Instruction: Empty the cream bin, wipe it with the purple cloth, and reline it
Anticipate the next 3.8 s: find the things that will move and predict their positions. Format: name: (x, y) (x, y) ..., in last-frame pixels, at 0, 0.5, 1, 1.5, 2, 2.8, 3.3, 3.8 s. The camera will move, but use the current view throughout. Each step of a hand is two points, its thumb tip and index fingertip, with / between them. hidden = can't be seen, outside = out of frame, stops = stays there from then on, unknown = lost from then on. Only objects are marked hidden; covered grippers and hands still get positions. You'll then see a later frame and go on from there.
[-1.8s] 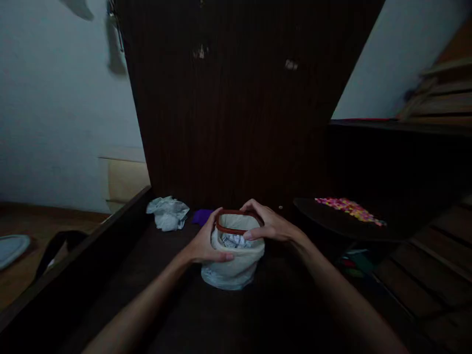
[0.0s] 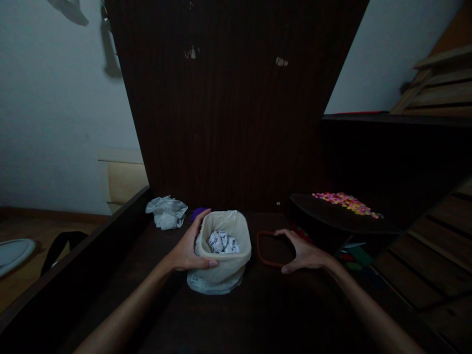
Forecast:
white bin liner with crumpled paper: (221, 253) (220, 252) (219, 253) (220, 255) (218, 253) (212, 250) (216, 241) (214, 237)
left hand: (215, 266)/(211, 211) (204, 273)/(207, 211) (184, 243)/(181, 239) (191, 271)/(194, 253) (191, 261)/(182, 275) (193, 268)/(189, 263) (197, 263)/(178, 223) (188, 254)/(163, 219)
right hand: (284, 273)/(273, 237) (283, 288)/(267, 242) (256, 277)/(250, 252) (242, 278)/(234, 257) (246, 274)/(238, 267) (250, 264)/(246, 267) (267, 243)/(266, 249) (273, 240)/(273, 240)

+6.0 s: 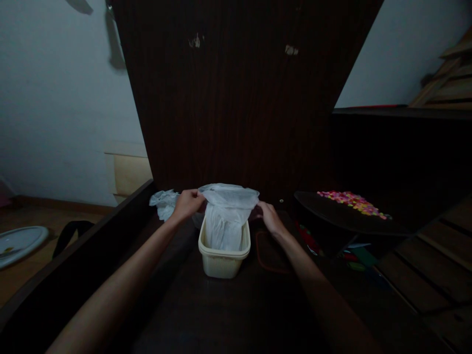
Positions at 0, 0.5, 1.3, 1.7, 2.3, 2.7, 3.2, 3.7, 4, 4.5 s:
white bin liner with crumpled paper: (226, 214) (235, 208) (241, 205) (245, 205) (238, 227) (240, 225) (238, 226) (238, 220) (237, 224) (241, 227)
left hand: (207, 196)/(204, 202) (248, 195)/(254, 187) (254, 218)/(236, 171) (240, 218)/(243, 177) (246, 218)/(253, 186) (246, 214)/(246, 191) (248, 219)/(249, 219) (245, 221)/(246, 225) (242, 218)/(245, 219) (243, 217)/(251, 205)
right hand: (253, 199)/(250, 211) (235, 204)/(236, 194) (266, 173)/(250, 174) (289, 181)/(298, 178) (258, 217)/(234, 189) (257, 206)/(238, 184) (264, 198)/(259, 202) (285, 198)/(279, 194) (264, 216)/(255, 178) (261, 212)/(241, 196)

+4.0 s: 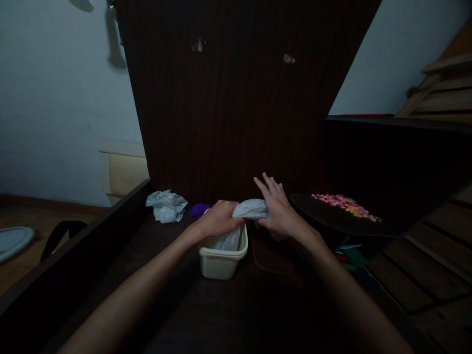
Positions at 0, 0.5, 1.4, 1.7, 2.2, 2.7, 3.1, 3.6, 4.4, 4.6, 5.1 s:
white bin liner with crumpled paper: (235, 224) (238, 227) (237, 225) (240, 228) (240, 227) (235, 225) (238, 221) (237, 229) (257, 224) (260, 227) (253, 251)
left hand: (240, 219)/(243, 220) (241, 218)/(248, 206) (237, 221)/(239, 221) (234, 220)/(237, 221) (240, 218)/(237, 216) (238, 221)/(236, 228) (240, 210)/(237, 221) (234, 220)/(260, 207) (243, 220)/(247, 216) (240, 218)/(243, 216) (252, 223)/(243, 233)
right hand: (261, 217)/(253, 179) (258, 213)/(239, 197) (265, 219)/(257, 202) (250, 211)/(252, 213) (250, 239)/(247, 196) (283, 212)/(272, 211) (295, 201)/(283, 200) (254, 243)/(245, 199) (254, 214)/(247, 204) (247, 219)/(239, 208) (242, 210)/(234, 202)

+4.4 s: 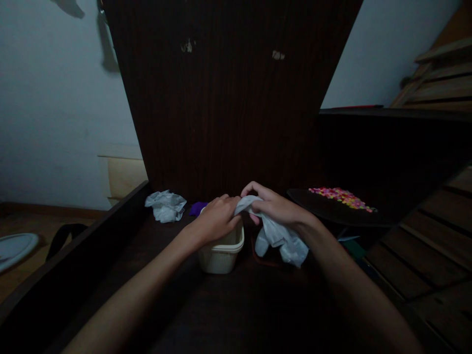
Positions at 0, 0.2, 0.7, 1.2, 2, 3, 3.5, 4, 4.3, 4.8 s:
white bin liner with crumpled paper: (252, 218) (255, 222) (248, 244) (243, 239) (226, 236) (218, 223) (227, 215) (225, 216) (224, 219) (223, 223)
left hand: (239, 216)/(243, 211) (236, 214)/(239, 212) (245, 217)/(238, 228) (253, 228)/(251, 219) (247, 238)/(246, 252) (204, 197)/(214, 197) (226, 198)/(223, 192) (233, 193)/(225, 189) (230, 197)/(234, 196) (238, 209)/(242, 209)
right hand: (248, 209)/(241, 200) (240, 213)/(233, 203) (235, 205)/(228, 198) (234, 208)/(233, 202) (235, 206)/(242, 202) (225, 232)/(234, 224) (229, 222)/(238, 214) (227, 214)/(236, 210) (234, 206)/(242, 199) (238, 209)/(240, 202)

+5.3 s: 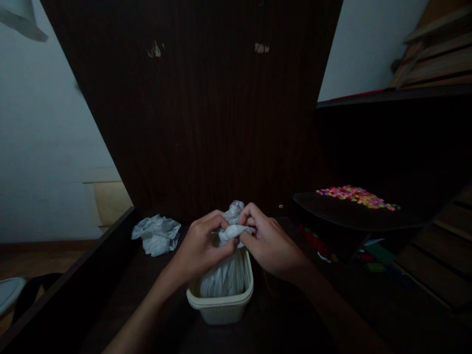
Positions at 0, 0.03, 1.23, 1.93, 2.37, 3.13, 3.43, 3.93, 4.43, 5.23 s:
left hand: (233, 237)/(229, 241) (233, 235)/(229, 240) (227, 232)/(221, 204) (224, 229)/(231, 226) (225, 235)/(231, 236) (227, 233)/(229, 235) (228, 234)/(227, 213) (224, 227)/(229, 229) (230, 230)/(226, 224) (229, 228)/(226, 207)
right hand: (240, 233)/(240, 228) (240, 233)/(240, 229) (235, 233)/(231, 217) (238, 235)/(233, 232) (239, 233)/(236, 221) (238, 224)/(241, 207) (239, 226)/(244, 207) (235, 229)/(241, 207) (237, 221)/(243, 208) (238, 223)/(250, 217)

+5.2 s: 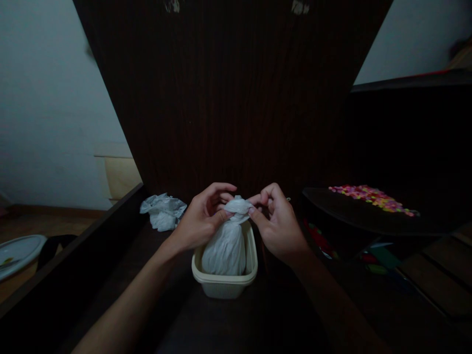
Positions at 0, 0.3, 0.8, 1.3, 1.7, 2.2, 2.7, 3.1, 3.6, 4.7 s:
left hand: (238, 213)/(237, 192) (240, 211)/(238, 194) (238, 209)/(233, 191) (233, 207)/(237, 199) (235, 208)/(238, 204) (234, 204)/(234, 200) (235, 205)/(237, 199) (238, 207)/(234, 196) (238, 205)/(234, 197) (238, 211)/(249, 209)
right hand: (248, 208)/(261, 204) (245, 207)/(256, 198) (247, 207)/(262, 205) (244, 214)/(260, 210) (243, 218)/(259, 213) (238, 212)/(252, 208) (240, 207)/(255, 203) (239, 206)/(253, 201) (241, 204)/(256, 199) (242, 215)/(240, 214)

